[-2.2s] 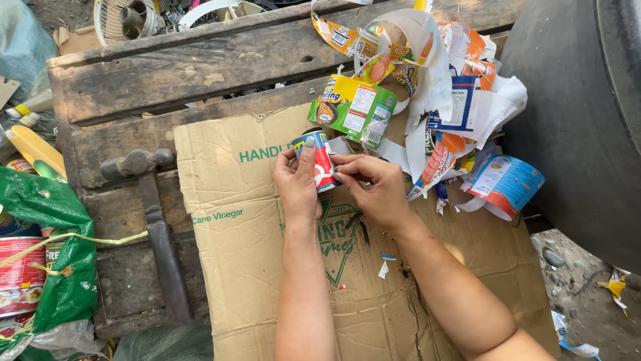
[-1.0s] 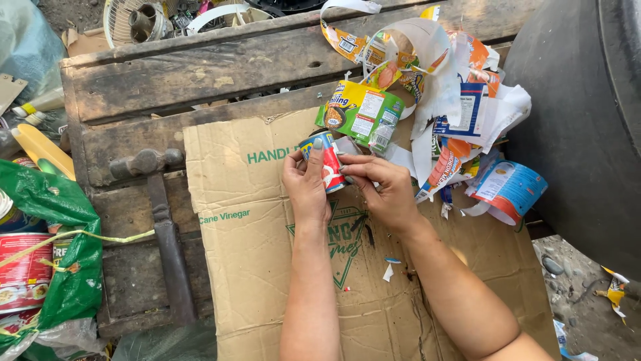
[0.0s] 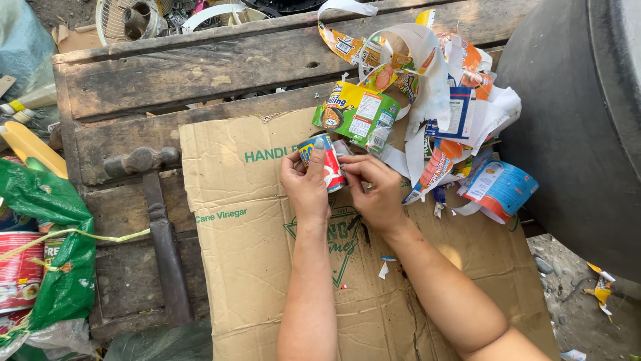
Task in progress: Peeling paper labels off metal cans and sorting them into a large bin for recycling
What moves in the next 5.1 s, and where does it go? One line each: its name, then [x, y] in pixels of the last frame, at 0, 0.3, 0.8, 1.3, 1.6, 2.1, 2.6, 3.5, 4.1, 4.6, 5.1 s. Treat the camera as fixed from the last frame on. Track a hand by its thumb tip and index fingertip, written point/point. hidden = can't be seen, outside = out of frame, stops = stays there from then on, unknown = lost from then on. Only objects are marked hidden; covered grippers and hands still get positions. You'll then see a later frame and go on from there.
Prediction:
red, white and blue paper label: [327, 165] [328, 164] [328, 163] [330, 162] [331, 162] [331, 160] [333, 158] [336, 156] [336, 155] [339, 150] [347, 147]
left hand: [319, 145]/[308, 152] [316, 144]/[308, 151] [315, 145]/[307, 152] [318, 144]/[310, 151] [318, 143]/[310, 150] [315, 143]/[311, 151] [318, 144]/[313, 149] [310, 142]/[319, 145] [303, 149]/[317, 144] [326, 147]/[315, 144] [324, 146]/[320, 142]
right hand: [345, 168]/[341, 172] [345, 173]/[345, 173] [342, 174]/[343, 181] [350, 167]/[351, 174] [344, 172]/[347, 178] [347, 170]/[350, 173] [353, 162]/[354, 172] [358, 163]/[358, 166] [352, 167]/[357, 171] [341, 174]/[354, 163] [359, 160]/[366, 163]

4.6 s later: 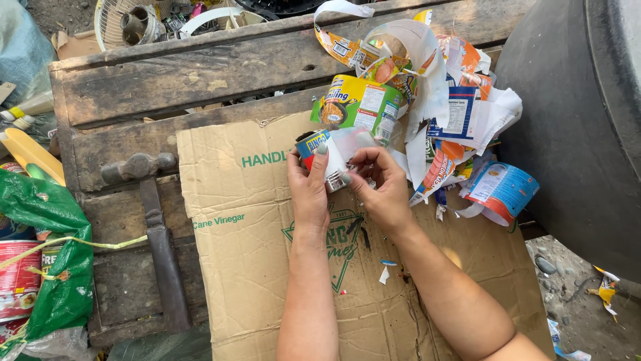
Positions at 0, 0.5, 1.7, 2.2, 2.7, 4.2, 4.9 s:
small ribbed tin can: [324, 161] [329, 162] [339, 159] [340, 159] [333, 156] [340, 155] [341, 155]
red, white and blue paper label: [338, 151] [346, 148] [351, 145] [357, 145] [354, 141] [363, 141] [380, 136]
left hand: [324, 148]/[313, 145] [322, 147]/[318, 143] [325, 149]/[325, 137] [325, 149]/[326, 136] [334, 153]/[320, 133] [342, 155]/[330, 133] [338, 155]/[337, 135]
right hand: [340, 175]/[353, 164] [357, 160]/[364, 164] [361, 159]/[372, 154] [366, 161]/[371, 163] [354, 169]/[378, 146] [359, 167]/[366, 160] [375, 155]/[382, 154]

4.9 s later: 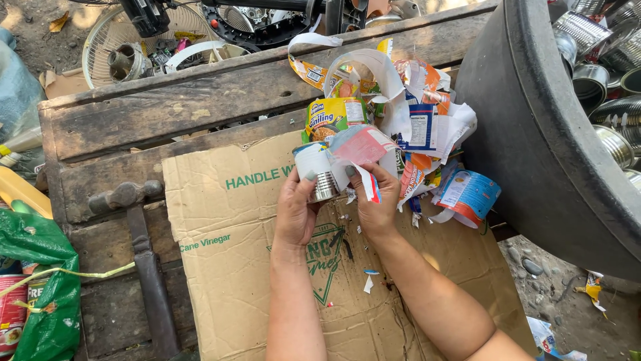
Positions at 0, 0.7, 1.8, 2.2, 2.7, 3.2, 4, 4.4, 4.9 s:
small ribbed tin can: [317, 173] [321, 172] [324, 175] [323, 174] [326, 172] [327, 176] stops
left hand: [314, 173]/[313, 155] [317, 175]/[314, 155] [337, 185]/[304, 144] [331, 183]/[296, 142] [342, 187]/[302, 143] [343, 187]/[305, 143] [345, 192]/[310, 144] stops
right hand: [350, 172]/[356, 171] [352, 170]/[360, 172] [341, 179]/[354, 175] [345, 175]/[358, 170] [339, 181]/[350, 176] [347, 178]/[358, 172] [356, 168]/[368, 169] [344, 174]/[356, 178] [351, 168]/[365, 174]

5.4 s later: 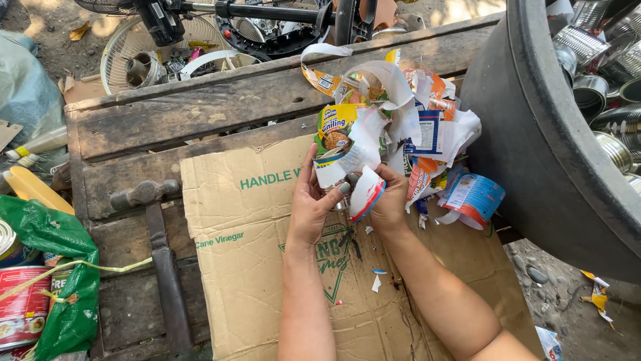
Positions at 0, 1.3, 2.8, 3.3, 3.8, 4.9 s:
left hand: [351, 187]/[314, 143] [340, 183]/[310, 145] stops
right hand: [351, 175]/[361, 179] [347, 176]/[352, 171] [351, 172]/[357, 166] [346, 179]/[353, 171] [352, 171]/[357, 166] [356, 164]/[366, 162]

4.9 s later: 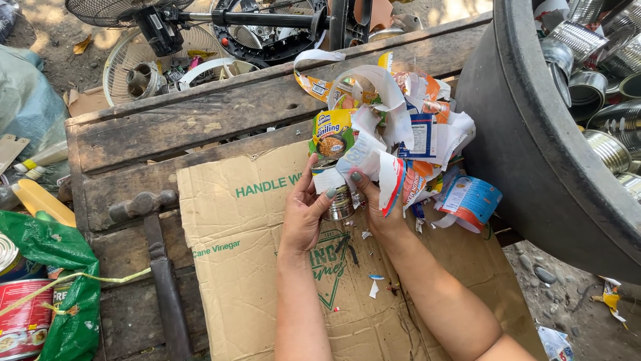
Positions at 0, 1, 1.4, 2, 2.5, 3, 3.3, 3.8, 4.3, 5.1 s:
red, white and blue paper label: [364, 160] [372, 160] [374, 162] [381, 161] [382, 161] [386, 161] [387, 162] [381, 161] [383, 158] [389, 165]
left hand: [337, 191]/[313, 153] [323, 188]/[315, 164] [326, 187]/[319, 166] [318, 184]/[317, 164] [321, 183]/[313, 160] [323, 183]/[317, 160] [328, 183]/[315, 159] [323, 184]/[315, 162] [327, 185]/[320, 164] [335, 191]/[324, 168]
right hand: [350, 170]/[359, 167] [332, 178]/[346, 171] [332, 187]/[344, 168] [338, 179]/[344, 160] [337, 187]/[345, 173] [339, 177]/[349, 163] [340, 180]/[351, 163] [334, 183]/[348, 154] [334, 187]/[351, 162] [343, 178]/[351, 156]

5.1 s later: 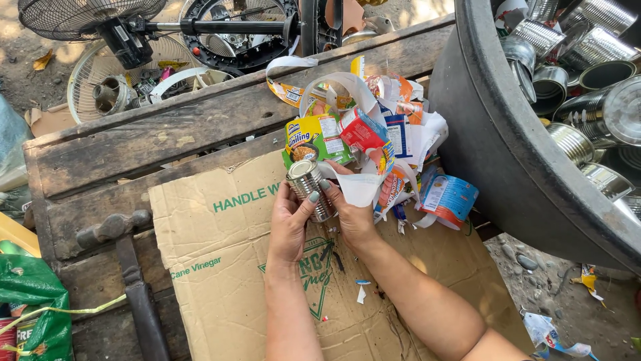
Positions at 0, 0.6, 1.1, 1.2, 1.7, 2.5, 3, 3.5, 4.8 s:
small ribbed tin can: [311, 192] [315, 193] [312, 192] [311, 192] [305, 189] [303, 196] [295, 265] [366, 316] outside
red, white and blue paper label: [368, 166] [379, 168] [385, 167] [385, 168] [386, 168] [369, 176] [373, 214] stops
left hand: [315, 196]/[303, 173] [317, 196]/[306, 170] [297, 192]/[301, 172] [294, 193]/[300, 171] [288, 191]/[294, 171] [295, 203]/[297, 181] [280, 280]/[270, 239] [353, 336]/[324, 274] outside
right hand: [322, 182]/[329, 159] [331, 175]/[334, 164] [345, 169]/[348, 164] [348, 169]/[349, 165] [369, 165]/[331, 168] [332, 215]/[319, 185] [355, 270]/[308, 240] outside/[385, 287] outside

